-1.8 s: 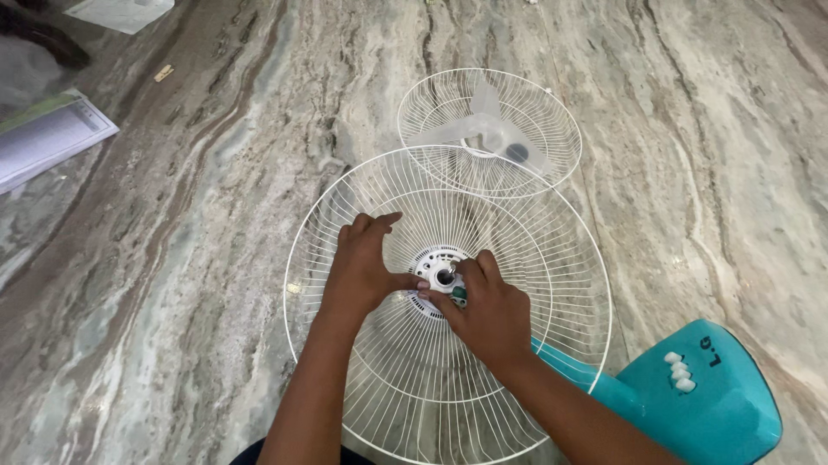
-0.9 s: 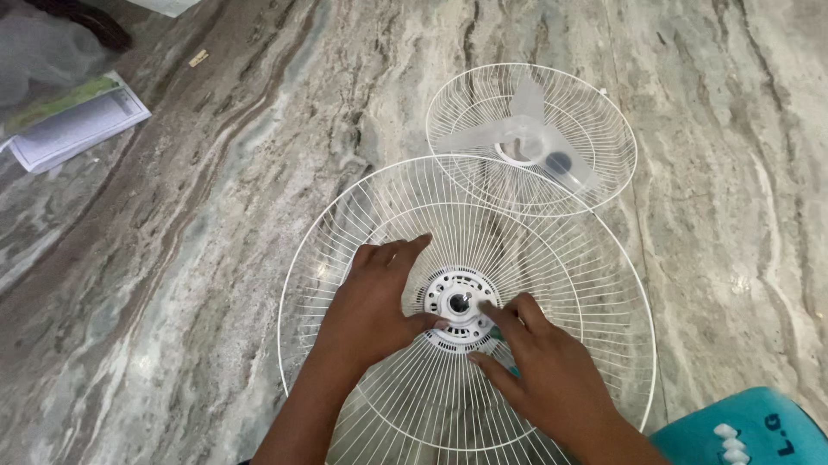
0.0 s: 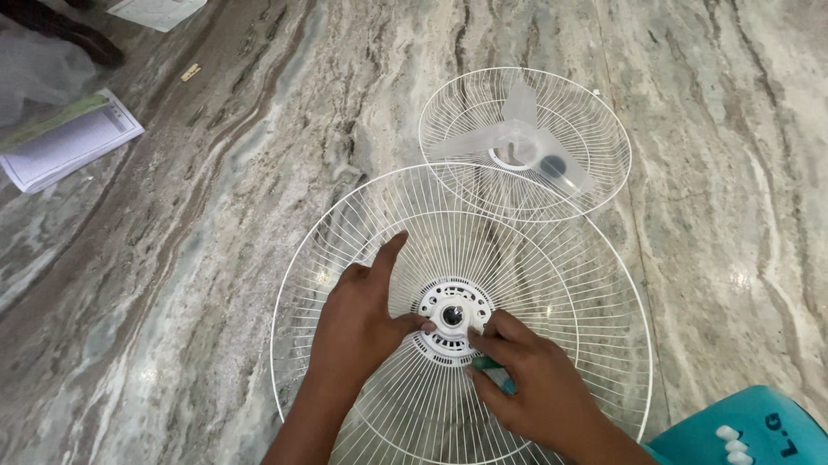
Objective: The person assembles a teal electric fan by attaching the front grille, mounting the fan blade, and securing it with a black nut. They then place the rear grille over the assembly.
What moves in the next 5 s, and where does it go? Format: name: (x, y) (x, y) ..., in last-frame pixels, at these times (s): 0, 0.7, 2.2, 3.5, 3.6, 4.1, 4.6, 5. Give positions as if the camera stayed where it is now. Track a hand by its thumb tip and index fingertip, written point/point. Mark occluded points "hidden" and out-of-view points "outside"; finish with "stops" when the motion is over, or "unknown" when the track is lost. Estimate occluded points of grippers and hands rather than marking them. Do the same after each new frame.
green-handled screwdriver: (485, 363) (472, 389) (495, 324) (490, 328) (484, 327) (477, 331) (678, 317) (716, 301)
white grille lock nut: (452, 316) (449, 319) (455, 316) (445, 320) (440, 320) (433, 326) (441, 316) (441, 316)
left hand: (433, 335)/(402, 231) (426, 321)/(388, 227) (463, 352)/(427, 232) (439, 363)/(404, 251) (437, 359)/(404, 249) (423, 364)/(415, 267) (406, 300)/(425, 263) (528, 172)/(533, 150)
right hand: (473, 377)/(467, 339) (463, 423)/(458, 353) (462, 361)/(475, 307) (462, 368)/(476, 325) (461, 368)/(474, 326) (461, 368)/(467, 336) (655, 332)/(650, 302) (690, 310)/(683, 287)

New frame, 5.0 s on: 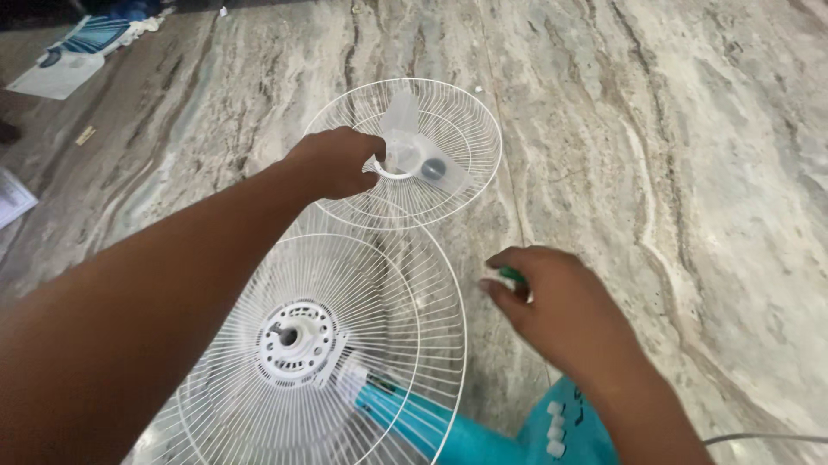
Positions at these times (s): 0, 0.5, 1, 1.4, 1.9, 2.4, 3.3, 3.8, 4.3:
translucent three-blade fan propeller: (400, 147) (398, 149) (388, 127) (341, 75) (213, 298) (238, 275) (264, 318) (256, 307) (260, 306)
green-handled screwdriver: (510, 275) (500, 300) (502, 298) (507, 282) (399, 315) (418, 271) (440, 280) (442, 268) (443, 267)
left hand: (370, 184)/(376, 162) (365, 195)/(375, 179) (358, 160)/(358, 145) (267, 128)/(280, 102) (153, 376)/(143, 366) (89, 370)/(137, 334) (241, 414)/(249, 392) (172, 410)/(219, 382) (183, 408)/(233, 380)
right hand: (482, 289)/(488, 268) (481, 313)/(488, 313) (477, 309)/(486, 306) (476, 293)/(482, 282) (333, 338)/(346, 270) (370, 264)/(360, 241) (409, 302)/(414, 283) (400, 290)/(398, 273) (400, 287)/(397, 265)

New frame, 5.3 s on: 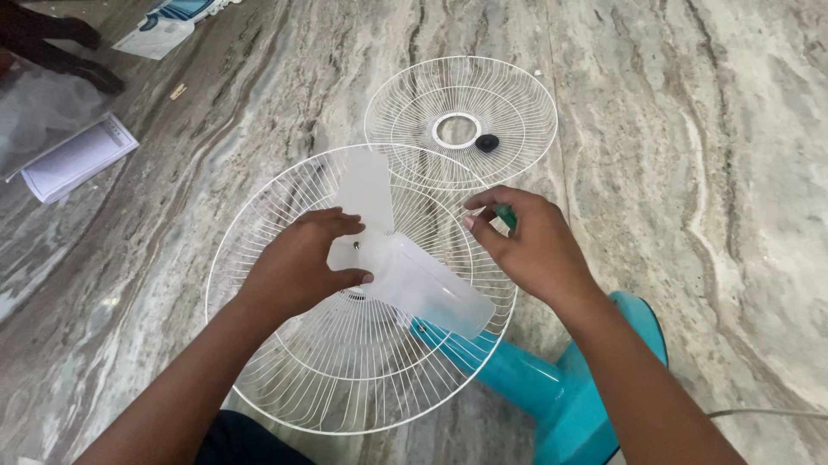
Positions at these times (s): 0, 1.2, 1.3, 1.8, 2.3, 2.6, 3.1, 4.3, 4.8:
translucent three-blade fan propeller: (360, 253) (366, 253) (362, 250) (360, 249) (362, 250) (361, 250) (360, 252) (394, 242) (381, 242)
black blade nut: (486, 142) (486, 142) (486, 142) (486, 142) (486, 142) (486, 142) (486, 142) (497, 137) (455, 87)
green-handled screwdriver: (506, 216) (522, 209) (523, 208) (518, 209) (515, 211) (516, 212) (526, 208) (505, 133) (494, 80)
left hand: (368, 284)/(359, 229) (387, 366)/(405, 301) (327, 294)/(330, 262) (329, 219)/(323, 204) (368, 270)/(357, 224) (365, 276)/(352, 208) (241, 176)/(269, 138) (402, 253)/(384, 238) (392, 256)/(377, 215)
right hand: (466, 224)/(467, 209) (484, 200)/(483, 184) (484, 200)/(483, 183) (481, 202)/(478, 187) (478, 204)/(477, 189) (480, 206)/(479, 191) (493, 202)/(490, 187) (497, 146)/(497, 138) (454, 105)/(476, 69)

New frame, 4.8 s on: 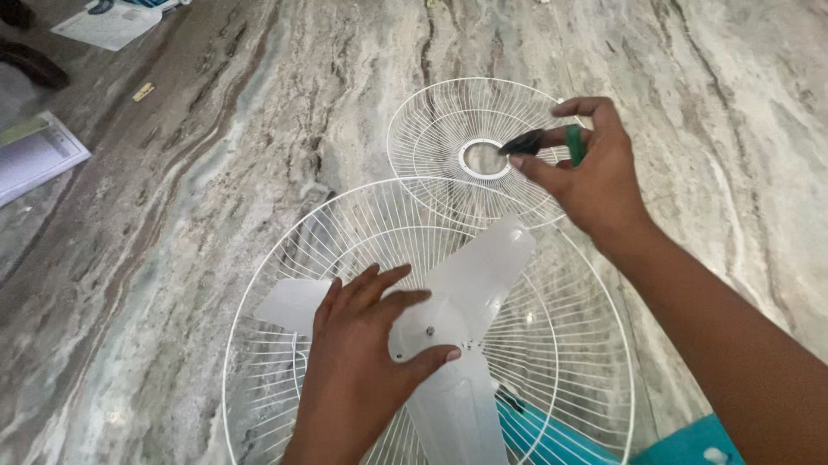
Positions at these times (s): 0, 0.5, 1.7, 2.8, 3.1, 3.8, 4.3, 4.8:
black blade nut: (523, 143) (453, 314) (429, 326) stops
green-handled screwdriver: (574, 142) (500, 302) (441, 313) (438, 340) (440, 308) (455, 335) (444, 312) (450, 308)
left hand: (450, 355)/(425, 296) (455, 400)/(434, 288) (463, 398)/(405, 237) (460, 399)/(405, 237) stops
right hand: (521, 164)/(548, 125) (468, 313)/(448, 300) (454, 337)/(453, 324) (471, 341)/(432, 337) (436, 342)/(456, 317) (472, 327)/(433, 321) (437, 349)/(445, 319) (430, 347)/(445, 321)

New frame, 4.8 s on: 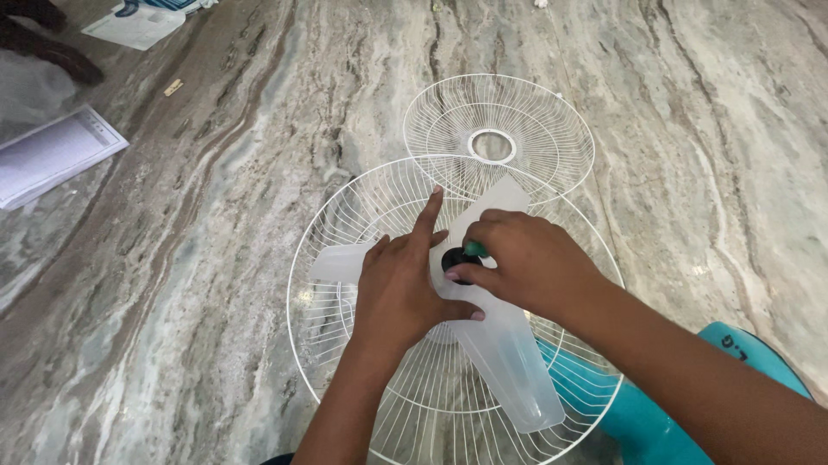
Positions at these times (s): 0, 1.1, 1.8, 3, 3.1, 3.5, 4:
black blade nut: (459, 265) (454, 271) (462, 271) (461, 265) (460, 264) (462, 265) (472, 254)
green-handled screwdriver: (475, 249) (456, 256) (467, 250) (475, 254) (483, 256) (494, 259) (494, 242)
right hand: (460, 279)/(470, 261) (455, 268)/(480, 267) (465, 266)/(486, 257) (466, 285)/(486, 261) (471, 288)/(509, 269) (471, 287)/(472, 253) (477, 257)/(468, 238)

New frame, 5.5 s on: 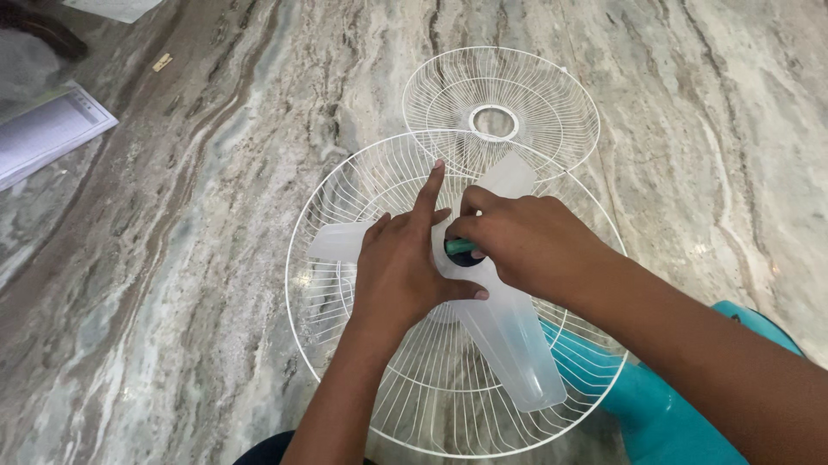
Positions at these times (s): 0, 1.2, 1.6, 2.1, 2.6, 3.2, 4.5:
green-handled screwdriver: (459, 245) (511, 264) (472, 296) (506, 276) (514, 278) (504, 256) (487, 252)
left hand: (487, 305)/(438, 164) (449, 254)/(455, 203) (457, 222)/(463, 190) (466, 273)/(455, 184) (451, 232)/(446, 205) (458, 268)/(464, 231) (447, 241)/(454, 221)
right hand: (501, 250)/(463, 242) (481, 272)/(483, 251) (460, 307)/(455, 263) (476, 276)/(483, 247) (485, 277)/(489, 254) (480, 263)/(480, 235) (464, 266)/(502, 270)

